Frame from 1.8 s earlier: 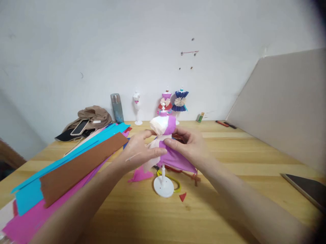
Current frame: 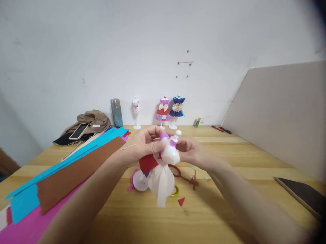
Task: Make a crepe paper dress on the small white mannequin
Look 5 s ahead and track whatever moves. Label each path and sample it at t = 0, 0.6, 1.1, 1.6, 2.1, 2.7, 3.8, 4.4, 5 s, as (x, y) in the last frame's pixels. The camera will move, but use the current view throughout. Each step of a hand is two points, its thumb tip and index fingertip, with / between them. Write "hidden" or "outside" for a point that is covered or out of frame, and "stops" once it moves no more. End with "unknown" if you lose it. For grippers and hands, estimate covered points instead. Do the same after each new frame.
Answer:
small white mannequin with crepe paper dress: (158, 161) (155, 159) (146, 155) (147, 155) (146, 155) (147, 156) (149, 155) (154, 153) (131, 131)
scissors with yellow and red handles: (173, 180) (173, 180) (173, 180) (173, 180) (173, 180) (173, 180) (173, 180) (173, 180) (160, 178)
thin strip of double-sided tape: (128, 147) (131, 145) (128, 142) (127, 140) (125, 140) (126, 139) (125, 140) hidden hidden
left hand: (172, 142)/(169, 139) (172, 139)/(162, 137) (164, 137)/(158, 133) (160, 128)/(155, 130) (159, 128)/(152, 130) (159, 129)/(154, 131) (157, 126)/(150, 131) (163, 146)/(161, 147) (134, 124)/(134, 122)
right hand: (167, 159)/(162, 158) (179, 147)/(162, 132) (162, 141)/(159, 132) (159, 137)/(157, 128) (156, 135)/(155, 126) (159, 133)/(159, 129) (155, 130)/(155, 124) (162, 129)/(164, 127) (165, 179)/(165, 174)

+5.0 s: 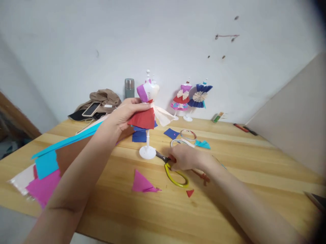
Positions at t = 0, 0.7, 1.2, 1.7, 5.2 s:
small white mannequin with crepe paper dress: (148, 114) (141, 111) (164, 126) (168, 129) (159, 125)
scissors with yellow and red handles: (172, 167) (185, 163) (203, 131) (206, 130) (191, 169)
left hand: (153, 106)/(153, 105) (146, 103)/(146, 104) (173, 116)/(169, 120) (177, 120)/(173, 125) (156, 135)/(161, 122)
right hand: (176, 168)/(177, 164) (189, 168)/(176, 156) (200, 132)/(194, 117) (207, 127)/(200, 115) (167, 130)/(166, 118)

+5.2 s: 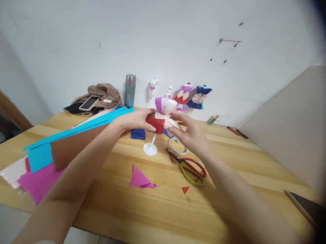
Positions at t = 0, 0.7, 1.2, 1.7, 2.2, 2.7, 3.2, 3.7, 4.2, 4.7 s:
thin strip of double-sided tape: hidden (145, 146) (160, 143) (180, 139) (194, 131) (200, 137) (194, 129) (193, 133) (191, 134) (192, 140)
left hand: (158, 132)/(163, 119) (158, 149)/(152, 155) unknown
right hand: (168, 127)/(168, 116) (171, 142)/(174, 152) (162, 157)/(155, 165) (181, 138)/(185, 142) (195, 130)/(200, 129) (203, 124)/(207, 136) (202, 128)/(203, 135) (197, 138)/(194, 140) (191, 162)/(193, 167) (189, 165)/(184, 159)

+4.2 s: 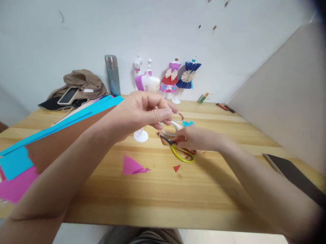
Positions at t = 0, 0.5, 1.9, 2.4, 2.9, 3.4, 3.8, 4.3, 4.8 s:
scissors with yellow and red handles: (178, 148) (177, 146) (190, 145) (191, 148) (174, 155) (175, 162) stops
small pink crepe paper piece: (132, 167) (132, 167) (132, 167) (132, 167) (132, 167) (132, 167) (132, 167) (144, 156) (143, 167)
thin strip of double-sided tape: (172, 114) (176, 120) (178, 127) (173, 127) (166, 126) (159, 126) hidden hidden hidden
left hand: (177, 113)/(171, 123) (178, 120)/(170, 130) (186, 130)/(174, 134) (157, 154)/(156, 162) (150, 133)/(144, 141) (162, 126)/(151, 136) (146, 115)/(139, 126) (151, 136)/(137, 144) (141, 150)/(134, 155)
right hand: (180, 143)/(183, 147) (179, 146)/(175, 141) (189, 145)/(176, 142) (183, 159)/(183, 145) (177, 145)/(172, 142) (157, 124)/(158, 131) (150, 170)/(144, 164) (154, 157)/(157, 157) (155, 159)/(156, 161)

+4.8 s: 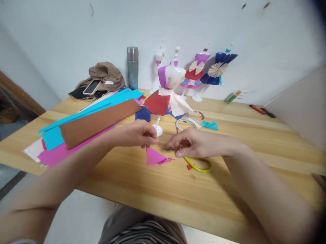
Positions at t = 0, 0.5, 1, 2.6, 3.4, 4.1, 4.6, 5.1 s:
scissors with yellow and red handles: (194, 161) (194, 161) (194, 161) (194, 161) (194, 161) (194, 161) (194, 161) (188, 153)
small pink crepe paper piece: (156, 158) (156, 158) (156, 158) (157, 157) (162, 144) (159, 152) (158, 147) (157, 144)
thin strip of double-sided tape: hidden (160, 138) (158, 148) hidden (143, 132) (144, 137) (141, 134) (139, 136)
left hand: (156, 142)/(148, 146) (158, 142)/(155, 146) (162, 148)/(161, 152) (151, 152)/(150, 155) (165, 144)/(161, 137) (168, 146)/(161, 152) (165, 140)/(162, 147) (164, 141)/(160, 140)
right hand: (170, 153)/(170, 155) (161, 140)/(166, 145) (161, 151)/(167, 157) (174, 150)/(175, 156) (162, 142)/(168, 143) (156, 140)/(164, 141) (178, 147)/(184, 149) (194, 156)/(186, 155)

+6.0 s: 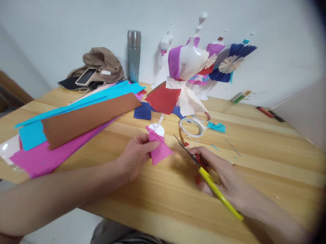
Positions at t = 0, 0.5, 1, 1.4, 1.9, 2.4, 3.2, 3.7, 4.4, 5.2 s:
scissors with yellow and red handles: (203, 171) (190, 175) (188, 175) (188, 176) (188, 176) (189, 176) (192, 176) (191, 176) (192, 177) (195, 179)
small pink crepe paper piece: (159, 148) (162, 153) (161, 155) (163, 157) (163, 157) (163, 158) (167, 159) (169, 160) (169, 161) (170, 164)
thin strip of double-sided tape: (136, 140) (139, 142) (142, 143) (143, 144) (143, 145) (143, 145) (142, 144) (144, 145) (144, 146) (146, 147)
left hand: (166, 142)/(161, 143) (169, 148)/(168, 147) (171, 154)/(171, 150) (173, 151)/(171, 148) (174, 153)/(170, 150) (174, 154)/(171, 150) (171, 151)/(171, 152) (172, 154)/(175, 154) (172, 155)/(175, 154) (174, 158)/(177, 158)
right hand: (191, 180)/(184, 156) (178, 182)/(174, 158) (177, 181)/(173, 159) (174, 181)/(171, 159) (175, 178)/(173, 163) (176, 176)/(173, 161) (178, 179)/(173, 161) (177, 180)/(174, 161) (178, 180)/(175, 167) (181, 184)/(183, 178)

